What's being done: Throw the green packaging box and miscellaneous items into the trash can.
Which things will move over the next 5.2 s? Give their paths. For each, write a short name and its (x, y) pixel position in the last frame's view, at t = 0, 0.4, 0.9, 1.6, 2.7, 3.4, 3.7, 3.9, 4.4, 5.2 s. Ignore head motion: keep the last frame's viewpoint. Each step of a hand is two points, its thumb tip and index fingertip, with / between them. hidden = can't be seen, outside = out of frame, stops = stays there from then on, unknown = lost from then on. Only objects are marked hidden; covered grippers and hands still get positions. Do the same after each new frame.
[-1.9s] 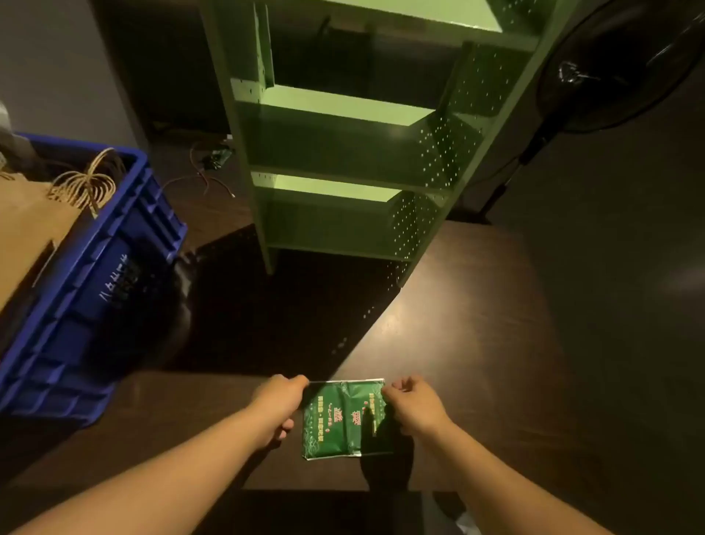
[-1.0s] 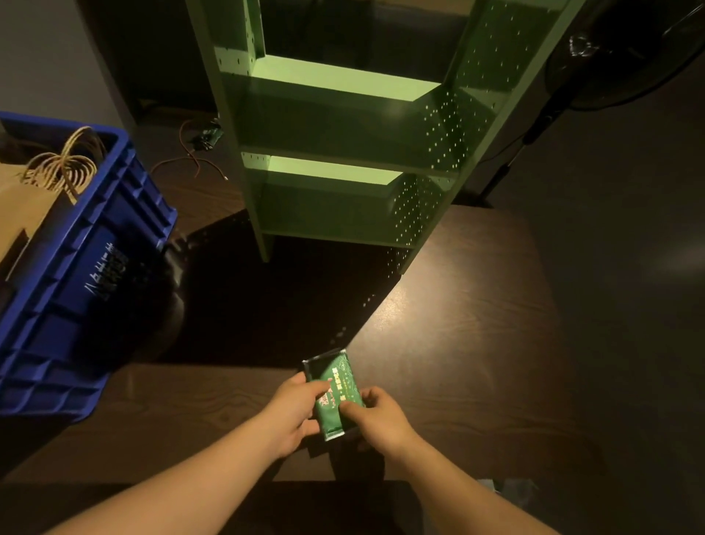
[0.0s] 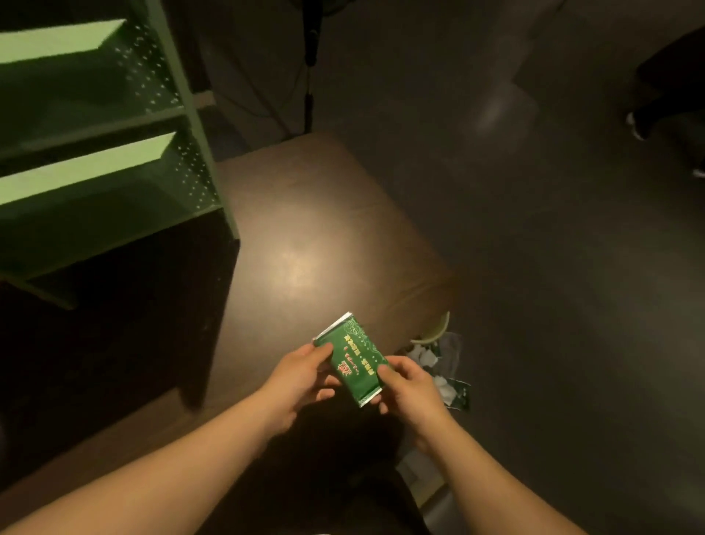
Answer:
green foil packet: (354, 357) (468, 325) (489, 327) (435, 337) hidden hidden hidden hidden hidden hidden
small green foil packet: hidden hidden (437, 343) (437, 343) (437, 343) (437, 343) (436, 349) (436, 361) (438, 380) (456, 381)
white tissue: (424, 355) (424, 355) (424, 355) (424, 355) (424, 355) (424, 355) (422, 359) (429, 378) (428, 390) hidden
clear plastic bag: (449, 353) (449, 353) (449, 353) (449, 353) (449, 353) (449, 353) (449, 353) (449, 353) (435, 360) (452, 360)
left hand: (330, 345)/(338, 353) (466, 342)/(462, 346) (490, 336)/(487, 339) (430, 344)/(437, 348) (429, 374)/(426, 380) (444, 380)/(436, 348) (438, 391)/(438, 357) (435, 392)/(436, 365) (436, 391)/(433, 391) (454, 396)/(442, 378)
right hand: (378, 368)/(372, 368) (491, 343)/(484, 337) (497, 352)/(492, 346) (443, 350)/(437, 349) (452, 392)/(457, 392) (442, 393)/(455, 393) (441, 398)/(449, 401) (441, 393)/(447, 399) (436, 384)/(436, 387) (459, 396)/(459, 393)

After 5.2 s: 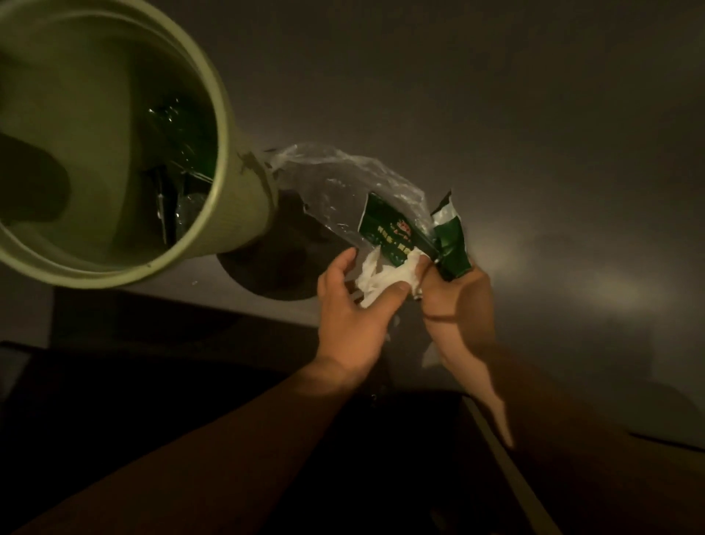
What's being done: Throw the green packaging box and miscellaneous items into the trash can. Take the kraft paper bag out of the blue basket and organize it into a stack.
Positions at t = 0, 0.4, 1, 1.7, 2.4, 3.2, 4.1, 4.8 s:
small green foil packet: (392, 229) (374, 199) outside outside outside hidden hidden hidden
large green foil wrapper: (449, 240) (464, 217) (104, 89) (172, 143) (172, 143) (172, 143) hidden hidden
crumpled white tissue: (388, 277) (403, 283) (63, 172) (135, 189) (172, 192) (172, 192) hidden hidden
clear plastic bag: (342, 188) (251, 112) outside outside outside hidden hidden hidden
left hand: (410, 285)/(360, 246) (399, 240)/(359, 193) outside/(78, 80) outside unknown
right hand: (426, 254)/(423, 249) (427, 241)/(433, 231) (63, 117)/(24, 57) (125, 162)/(140, 147) outside unknown

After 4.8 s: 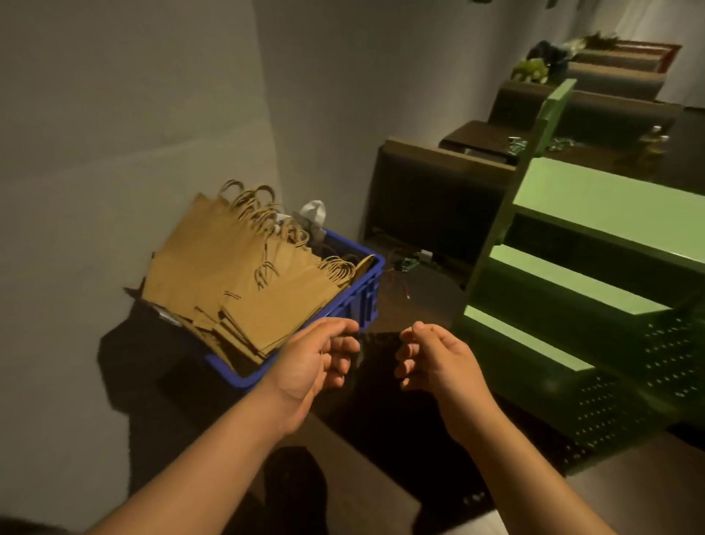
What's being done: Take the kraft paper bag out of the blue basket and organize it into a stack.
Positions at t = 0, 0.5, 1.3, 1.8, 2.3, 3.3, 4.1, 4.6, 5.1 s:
kraft paper bag: (289, 306) (289, 306) (284, 302) (281, 302) (265, 283) (220, 299) (233, 310) hidden hidden
kraft paper bag: hidden hidden (301, 312) (301, 316) (295, 306) (321, 239) (253, 293) (282, 316) (289, 324)
few kraft paper bags: hidden hidden hidden hidden hidden (175, 227) (175, 227) (199, 245) (218, 259)
left hand: (342, 323)/(358, 331) (267, 306)/(278, 308) (264, 314)/(246, 286) (253, 301)/(248, 283) (239, 280)/(242, 272) (205, 302)/(213, 290) (257, 275)/(256, 286) (270, 305)/(264, 273) (275, 289)/(268, 272)
right hand: (413, 325)/(397, 341) (344, 317)/(332, 331) (300, 306)/(306, 307) (304, 305)/(323, 293) (311, 277)/(323, 265) (354, 229)/(347, 223) (243, 343)/(231, 321) (300, 287)/(319, 285) (306, 299)/(308, 289)

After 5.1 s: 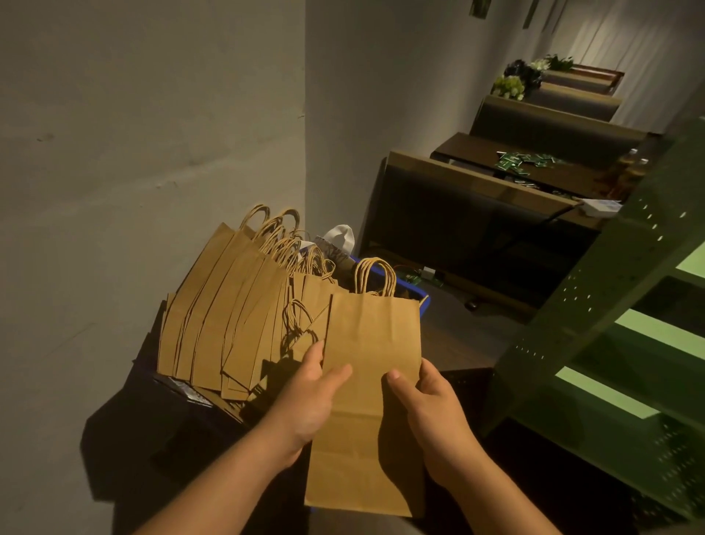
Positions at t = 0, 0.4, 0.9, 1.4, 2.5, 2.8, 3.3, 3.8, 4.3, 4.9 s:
kraft paper bag: (368, 400) (406, 407) (420, 416) (416, 415) (406, 363) (402, 385) (398, 407) (400, 402) (407, 399) (407, 409)
few kraft paper bags: (338, 357) (336, 358) (343, 364) (348, 356) (371, 304) (380, 322) hidden hidden hidden hidden
few kraft paper bags: hidden hidden hidden hidden hidden (317, 353) (317, 353) (317, 353) (329, 358) (334, 362)
left hand: (347, 355)/(325, 326) (320, 352)/(306, 322) (320, 363)/(300, 337) (322, 353)/(314, 322) (344, 351)/(322, 327) (352, 354)/(333, 327) (385, 357)/(347, 338) (399, 355)/(370, 335) (319, 345)/(314, 333) (323, 353)/(303, 336)
right hand: (391, 370)/(388, 354) (430, 380)/(431, 388) (451, 390)/(441, 388) (445, 387)/(436, 388) (437, 345)/(430, 338) (434, 361)/(430, 371) (422, 371)/(427, 382) (421, 375)/(431, 389) (435, 376)/(435, 380) (435, 385)/(434, 382)

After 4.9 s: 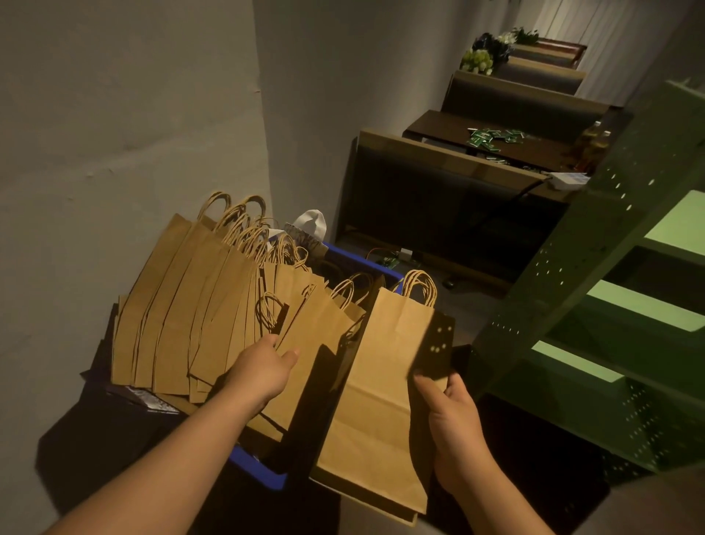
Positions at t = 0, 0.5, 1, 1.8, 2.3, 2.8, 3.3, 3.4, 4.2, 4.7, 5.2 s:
kraft paper bag: (386, 397) (388, 380) (386, 370) (400, 408) (394, 411) (404, 406) (402, 409) (401, 409) (412, 405) stops
few kraft paper bags: (308, 355) (290, 324) (310, 357) (363, 351) hidden hidden hidden hidden hidden hidden hidden
kraft paper bag with white label: hidden (337, 350) (337, 350) (337, 350) (337, 350) (337, 350) (323, 334) (324, 334) (313, 324) (324, 321) (305, 331)
left hand: (297, 346)/(276, 330) (268, 328)/(269, 314) (309, 366)/(308, 327) (389, 373)/(362, 336) (388, 372)/(376, 345) (313, 345)/(317, 345) (298, 358)/(292, 374) (301, 358)/(293, 373) (283, 325)/(279, 324) (285, 331)/(292, 327) (259, 283)/(293, 304)
right hand: (413, 371)/(413, 368) (418, 355)/(415, 348) (423, 346)/(417, 332) (426, 375)/(438, 353) (412, 375)/(410, 365) (426, 377)/(425, 366) (426, 377)/(424, 367) (425, 377)/(424, 368) (437, 376)/(437, 365) (437, 376)/(438, 369) (437, 379)/(439, 374)

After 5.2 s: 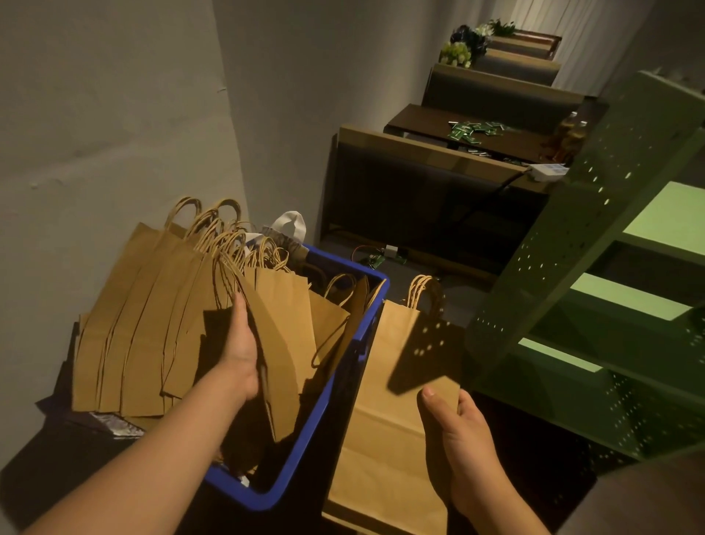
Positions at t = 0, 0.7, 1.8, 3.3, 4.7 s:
kraft paper bag: (289, 320) (291, 346) (297, 328) hidden hidden
left hand: (234, 292)/(273, 311) (293, 343)/(263, 320) (285, 327)/(267, 313) (384, 368)/(344, 328) (273, 335)/(256, 338)
right hand: (421, 384)/(423, 378) (419, 385)/(422, 383) (416, 383)/(417, 374) (408, 377)/(412, 361) (415, 381)/(421, 370)

